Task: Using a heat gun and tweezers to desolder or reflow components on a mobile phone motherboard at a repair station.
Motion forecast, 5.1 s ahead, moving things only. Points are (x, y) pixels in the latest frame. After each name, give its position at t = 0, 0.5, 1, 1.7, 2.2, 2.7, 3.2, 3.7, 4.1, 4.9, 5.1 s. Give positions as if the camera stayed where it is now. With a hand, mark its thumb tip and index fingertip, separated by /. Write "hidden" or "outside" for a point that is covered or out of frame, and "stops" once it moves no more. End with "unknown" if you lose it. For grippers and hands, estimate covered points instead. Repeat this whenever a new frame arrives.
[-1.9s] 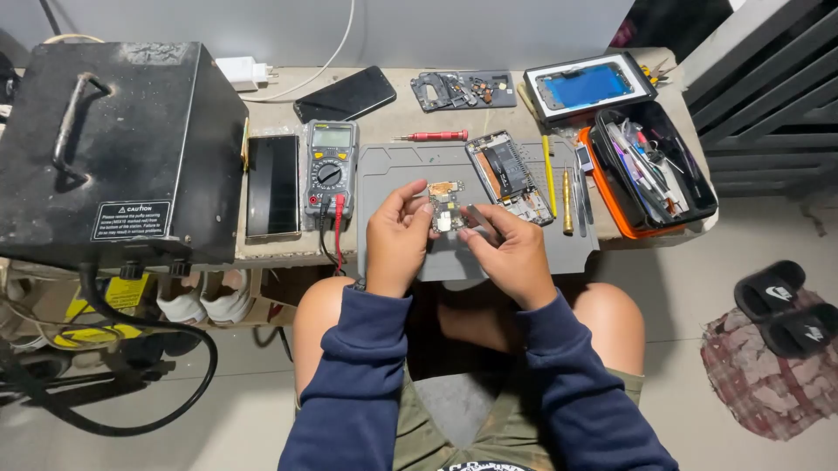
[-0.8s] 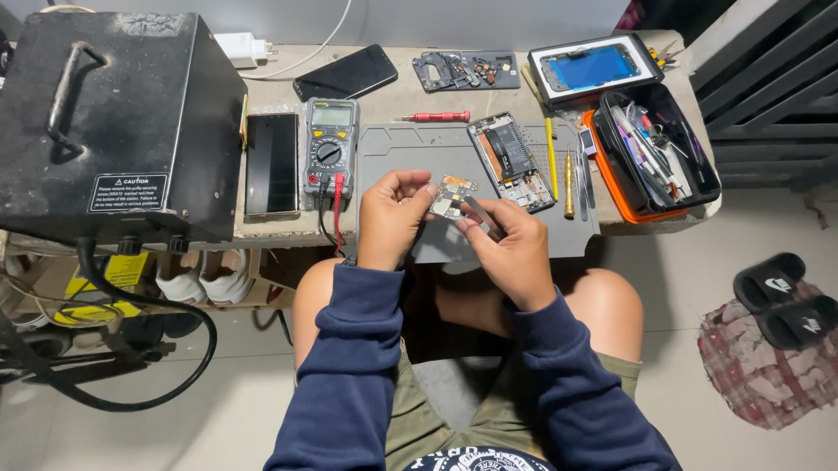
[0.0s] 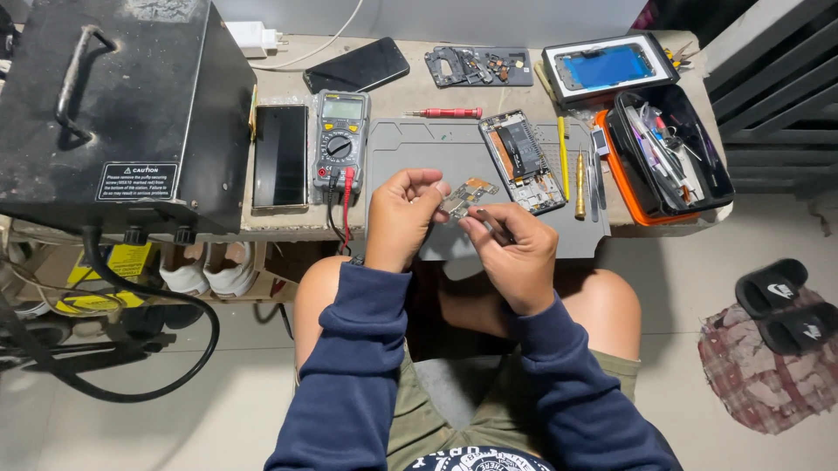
phone motherboard: (465, 198) (459, 191) (462, 203) (464, 204) (452, 209) (452, 209) (452, 209) (452, 209) (452, 209) hidden hidden
metal tweezers: (488, 221) (499, 221) (488, 205) (494, 205) (496, 197) (377, 195) (358, 211) (357, 224) (274, 235) (129, 255) (129, 250)
black heat gun with hose: hidden hidden hidden hidden hidden outside outside outside outside (52, 303) (114, 327)
left hand: (441, 185)/(437, 177) (434, 188)/(433, 174) (434, 179)/(453, 165) (450, 212)/(447, 152) (437, 200)/(444, 163) (395, 202)/(391, 170) (297, 213)/(295, 203) (210, 243)/(221, 247) (245, 243)/(266, 258) (155, 225)/(160, 252) (152, 221)/(152, 252)
right hand: (466, 218)/(471, 212) (480, 214)/(481, 209) (492, 209)/(483, 194) (494, 203)/(484, 192) (487, 198)/(488, 190) (385, 197)/(381, 192) (41, 267)/(26, 267) (11, 259)/(5, 264) outside outside outside

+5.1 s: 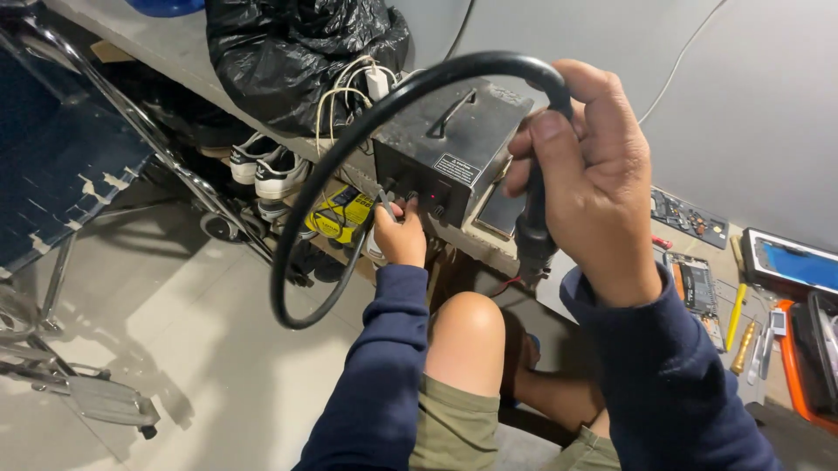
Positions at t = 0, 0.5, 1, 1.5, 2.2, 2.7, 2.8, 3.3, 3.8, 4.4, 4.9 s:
metal tweezers: (389, 208) (388, 205) (441, 252) (471, 271) (488, 279) stops
black heat gun with hose: (536, 216) (575, 246) (590, 263) (582, 256) (589, 259) (589, 260) (587, 258) (590, 268) (599, 268) stops
left hand: (411, 200)/(399, 216) (412, 207)/(399, 213) (468, 249)/(455, 254) (494, 277)/(488, 284) (513, 283)/(501, 290) stops
right hand: (544, 114)/(539, 77) (607, 157)/(590, 142) (616, 193)/(606, 171) (598, 204)/(584, 179) (619, 207)/(602, 183) (617, 209)/(601, 188) (615, 209)/(599, 188) (601, 219)/(586, 200) (636, 219)/(619, 205) (637, 222)/(623, 208) (619, 220)/(605, 206)

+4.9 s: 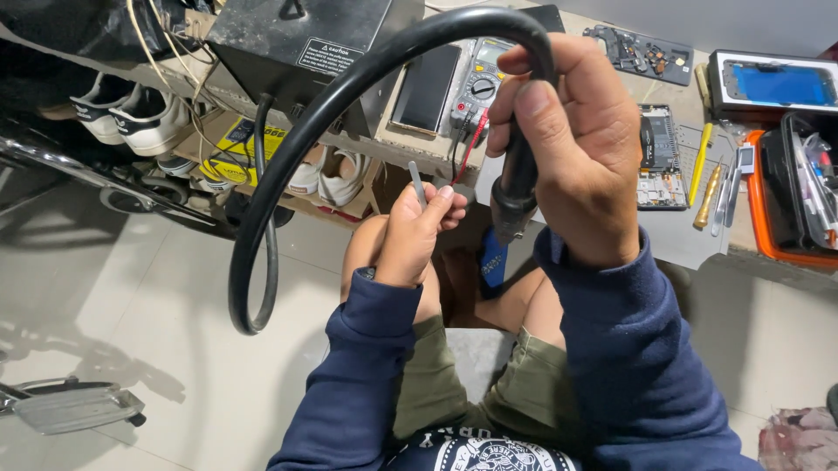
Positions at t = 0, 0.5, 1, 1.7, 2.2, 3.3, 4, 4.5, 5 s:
metal tweezers: (419, 190) (425, 189) (438, 186) (480, 180) (496, 192) (476, 185) (475, 179) (481, 182) (482, 185)
black heat gun with hose: (519, 170) (523, 168) (557, 163) (611, 162) (627, 179) (646, 173) (669, 164) (666, 163) (645, 176)
left hand: (446, 189)/(438, 199) (453, 192)/(442, 203) (463, 189)/(462, 197) (508, 182)/(514, 198) (522, 195)/(522, 208) (499, 186)/(503, 200) (490, 176)/(506, 191) (489, 175)/(511, 192) (493, 176)/(515, 195)
right hand: (529, 83)/(510, 64) (550, 68)/(529, 44) (575, 81)/(556, 58) (659, 78)/(637, 59) (692, 93)/(669, 71) (727, 98)/(704, 76) (772, 100)/(751, 74) (755, 101)/(735, 76) (690, 116)/(678, 88)

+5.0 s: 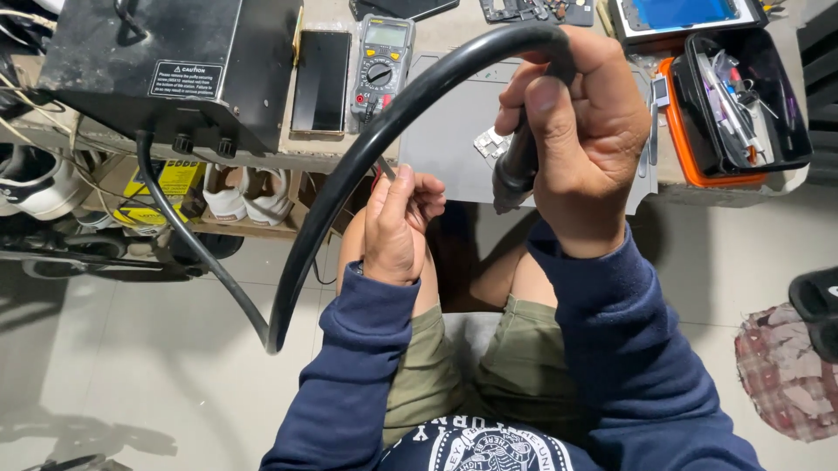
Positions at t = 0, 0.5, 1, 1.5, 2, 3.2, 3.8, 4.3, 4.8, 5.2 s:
metal tweezers: (395, 181) (415, 178) (453, 129) hidden hidden (447, 134) (452, 134) (453, 132) (434, 123) (419, 128)
black heat gun with hose: (520, 154) (537, 139) (591, 112) (599, 84) (580, 88) (583, 99) (596, 89) (592, 91) (574, 89) (575, 89)
left hand: (404, 169)/(433, 183) (437, 171)/(451, 185) (480, 143)/(460, 157) (503, 180)/(490, 131) (490, 166)/(485, 125) (461, 150)/(459, 146) (460, 150)/(463, 149) (455, 150)/(463, 146) (448, 135)/(446, 136) (441, 134)/(435, 132)
right hand: (543, 84)/(532, 50) (584, 66)/(570, 42) (651, 7)/outside outside outside (610, 9)/outside outside outside outside outside

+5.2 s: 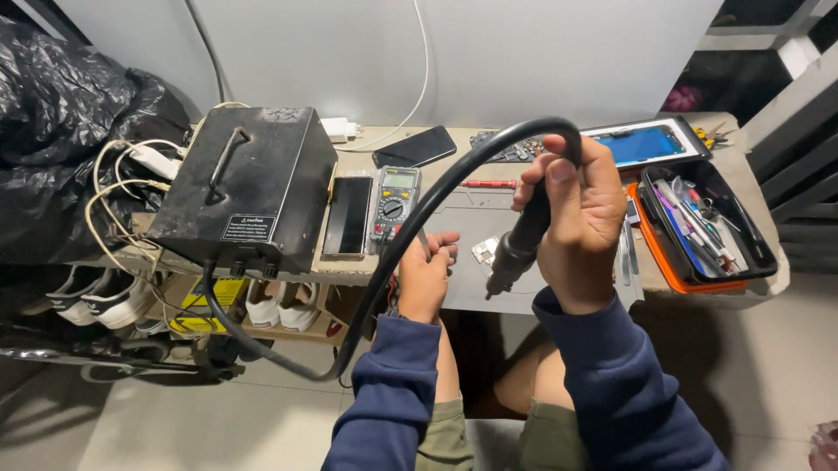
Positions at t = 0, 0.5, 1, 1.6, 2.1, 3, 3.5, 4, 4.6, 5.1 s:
metal tweezers: (426, 247) (426, 244) (429, 244) (430, 244) (431, 245) (458, 252) hidden hidden (462, 247) (431, 239)
black heat gun with hose: (526, 233) (535, 236) (543, 232) (544, 233) (538, 238) (541, 238) (543, 239) (544, 238) (540, 231) (528, 233)
left hand: (445, 251)/(439, 250) (443, 256)/(438, 256) (445, 256)/(446, 257) (445, 255)/(453, 253) (444, 256)/(458, 243) (472, 268)/(472, 245) (500, 287)/(480, 258) (499, 287)/(475, 261) (474, 276)/(475, 242) (440, 261)/(450, 251)
right hand: (564, 159)/(548, 142) (560, 165)/(549, 150) (573, 165)/(561, 144) (574, 163)/(558, 145) (572, 165)/(557, 147) (559, 169)/(549, 148) (562, 172)/(550, 151) (565, 169)/(557, 150) (582, 165)/(573, 142) (578, 173)/(576, 150)

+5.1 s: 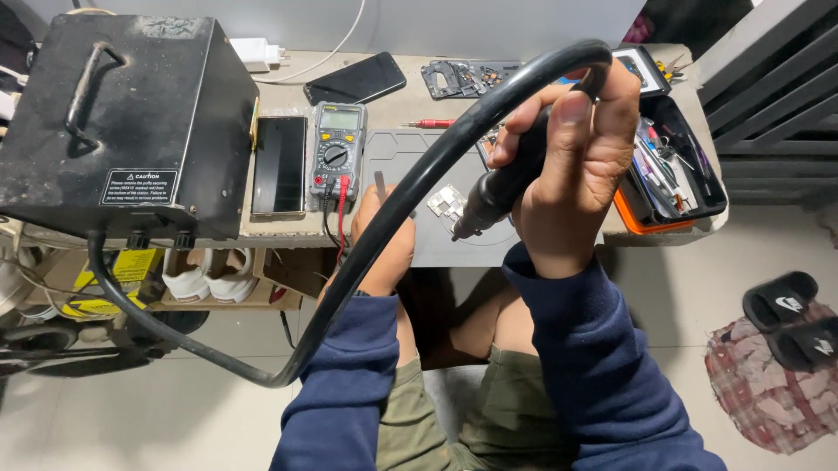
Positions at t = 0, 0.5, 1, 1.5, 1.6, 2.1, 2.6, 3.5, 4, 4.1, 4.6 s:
metal tweezers: (381, 188) (386, 188) (398, 216) hidden hidden hidden hidden hidden hidden hidden hidden
black heat gun with hose: (508, 179) (517, 182) (524, 180) (519, 146) (518, 146) (516, 148) (522, 146) (510, 133) stops
left hand: (393, 214)/(404, 202) (397, 224)/(415, 194) (406, 223)/(406, 218) (454, 237)/(434, 196) (456, 236)/(435, 196) (453, 234)/(436, 201) (456, 231)/(440, 189) (423, 227)/(429, 187) (407, 221)/(400, 216) (407, 220)/(398, 218) (413, 218)/(416, 207)
right hand: (574, 100)/(570, 70) (577, 98)/(567, 69) (575, 90)/(566, 56) (580, 56)/(576, 31) (581, 55)/(576, 30) (577, 60)/(573, 37) (589, 59)/(588, 23) (563, 53)/(560, 15) (554, 57)/(550, 16) (555, 55)/(550, 16) (561, 49)/(557, 11)

